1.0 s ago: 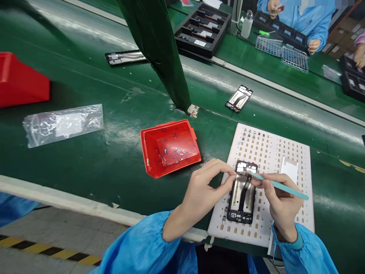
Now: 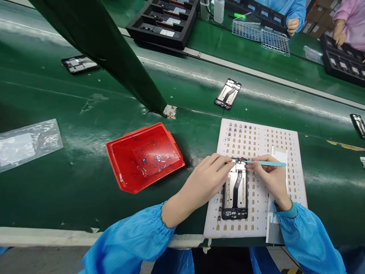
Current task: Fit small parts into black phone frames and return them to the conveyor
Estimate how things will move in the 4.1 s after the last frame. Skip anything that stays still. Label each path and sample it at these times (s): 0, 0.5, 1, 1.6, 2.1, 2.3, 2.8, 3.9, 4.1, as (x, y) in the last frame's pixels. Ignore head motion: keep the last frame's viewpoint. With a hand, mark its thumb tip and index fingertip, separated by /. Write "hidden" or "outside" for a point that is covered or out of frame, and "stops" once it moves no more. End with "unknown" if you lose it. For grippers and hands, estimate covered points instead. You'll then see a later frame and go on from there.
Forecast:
teal tweezers: (265, 163) (267, 164) (315, 163) (299, 156) (300, 156) (309, 161) (267, 161) (265, 165) (264, 166)
left hand: (227, 170)/(234, 166) (237, 178)/(240, 170) (246, 167)/(252, 162) (268, 167)/(274, 161) (268, 167)/(274, 161) (266, 168)/(273, 161) (232, 159)/(242, 159) (231, 163)/(241, 159) (231, 162)/(241, 160)
right hand: (252, 161)/(252, 161) (254, 161)/(254, 162) (300, 156)/(297, 156) (289, 152)/(287, 154) (290, 152)/(286, 154) (296, 157)/(293, 157) (253, 160)/(252, 161) (250, 163)/(249, 163) (251, 165)/(249, 164)

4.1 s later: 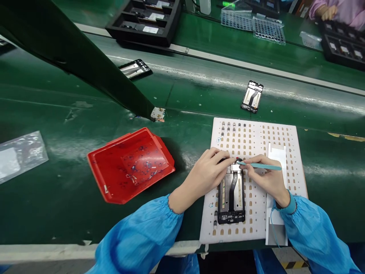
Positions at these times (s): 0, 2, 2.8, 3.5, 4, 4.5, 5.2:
teal tweezers: (261, 165) (247, 166) (257, 169) (295, 160) (288, 161) (289, 161) (318, 164)
black phone frame: (232, 191) (232, 191) (232, 191) (240, 185) (218, 80) (232, 87) (232, 87)
black phone frame: (132, 71) (132, 71) (132, 71) (132, 71) (132, 71) (198, 145) (244, 197)
left hand: (226, 163)/(236, 160) (222, 165)/(240, 160) (214, 159)/(216, 167) (231, 190)/(231, 153) (216, 91)/(209, 79) unknown
right hand: (246, 165)/(244, 165) (236, 167)/(237, 165) (247, 166)/(244, 168) (281, 157)/(279, 155) (277, 159)/(274, 157) (277, 159)/(274, 157) (300, 157)/(297, 156)

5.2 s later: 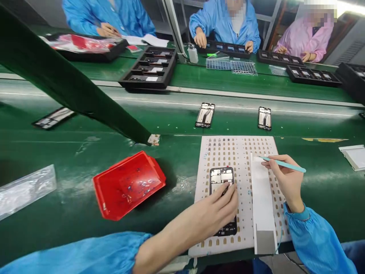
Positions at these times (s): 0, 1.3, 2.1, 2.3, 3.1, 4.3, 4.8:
teal tweezers: (283, 164) (236, 138) (236, 138) (234, 154) (230, 188) (243, 169) (243, 167)
black phone frame: (223, 201) (220, 190) stops
left hand: (226, 212)/(236, 203) (203, 188)/(214, 169) (200, 183)/(210, 166) (197, 172)/(202, 162) (204, 183)/(203, 188) (138, 178)/(143, 170) (212, 172)/(218, 170)
right hand: (269, 160)/(268, 160) (223, 138)/(228, 141) (223, 139)/(228, 141) (221, 154)/(224, 156) (218, 189)/(213, 186) (232, 166)/(233, 165) (231, 164)/(233, 165)

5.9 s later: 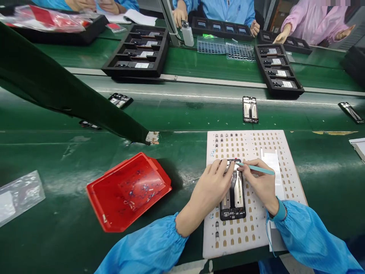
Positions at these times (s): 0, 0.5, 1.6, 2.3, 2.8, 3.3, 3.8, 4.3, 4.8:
teal tweezers: (256, 167) (257, 168) (287, 153) (298, 158) (256, 159) (255, 158) (257, 161) (255, 165) (254, 167)
left hand: (228, 175)/(233, 163) (228, 174)/(234, 161) (259, 170)/(265, 161) (246, 168)/(253, 158) (226, 164)/(234, 160) stops
right hand: (243, 165)/(242, 166) (243, 164)/(243, 166) (275, 151)/(276, 154) (277, 156)/(277, 157) (243, 159)/(247, 160) (242, 159)/(246, 160) (243, 161)/(246, 162) (242, 164)/(241, 165) (244, 166)/(241, 166)

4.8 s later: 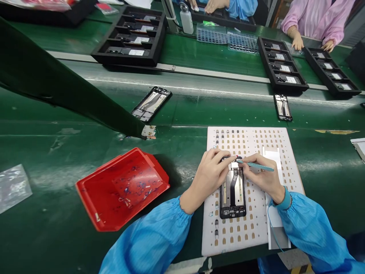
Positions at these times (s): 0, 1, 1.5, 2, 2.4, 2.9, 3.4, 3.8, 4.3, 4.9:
teal tweezers: (256, 165) (255, 167) (255, 166) (297, 150) (275, 156) (276, 158) (276, 156) (291, 153) (255, 138) (237, 135)
black phone frame: (233, 187) (233, 187) (233, 187) (234, 189) (227, 177) (207, 100) (214, 105) stops
black phone frame: (152, 104) (152, 104) (152, 104) (152, 104) (152, 104) (152, 104) (183, 94) (236, 180) (240, 193) (240, 192)
left hand: (226, 162)/(237, 158) (225, 162)/(237, 157) (226, 162)/(237, 158) (243, 185)/(229, 158) (226, 178)/(222, 144) (211, 102)/(203, 93) (190, 100)/(179, 91) (228, 177)/(243, 167) (224, 182)/(238, 171) (216, 177)/(224, 161)
right hand: (245, 164)/(242, 164) (245, 165)/(242, 165) (246, 165)/(242, 165) (279, 148)/(277, 144) (263, 160)/(261, 151) (267, 159)/(261, 157) (266, 159)/(261, 154) (280, 153)/(277, 150) (237, 143)/(240, 143) (223, 137)/(229, 137)

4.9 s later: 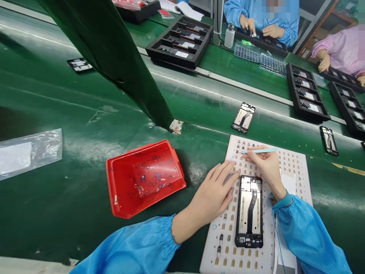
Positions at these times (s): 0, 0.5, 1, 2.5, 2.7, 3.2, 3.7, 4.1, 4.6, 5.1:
teal tweezers: (259, 151) (260, 151) (271, 181) (287, 189) (286, 188) (284, 189) (285, 189) (287, 187) stops
left hand: (229, 187)/(240, 172) (229, 187)/(240, 174) (230, 185)/(239, 184) (226, 190)/(223, 196) (238, 181)/(239, 182) (249, 179)/(254, 178) (254, 176)/(254, 181) (254, 175)/(257, 180) (255, 178)/(254, 180) (254, 176)/(252, 179)
right hand: (247, 149)/(249, 151) (246, 149)/(249, 150) (256, 183)/(255, 183) (272, 182)/(272, 184) (271, 182)/(272, 185) (268, 182)/(270, 186) (270, 185)/(272, 188) (274, 182)/(275, 185) (277, 183)/(274, 186) (278, 184)/(274, 186)

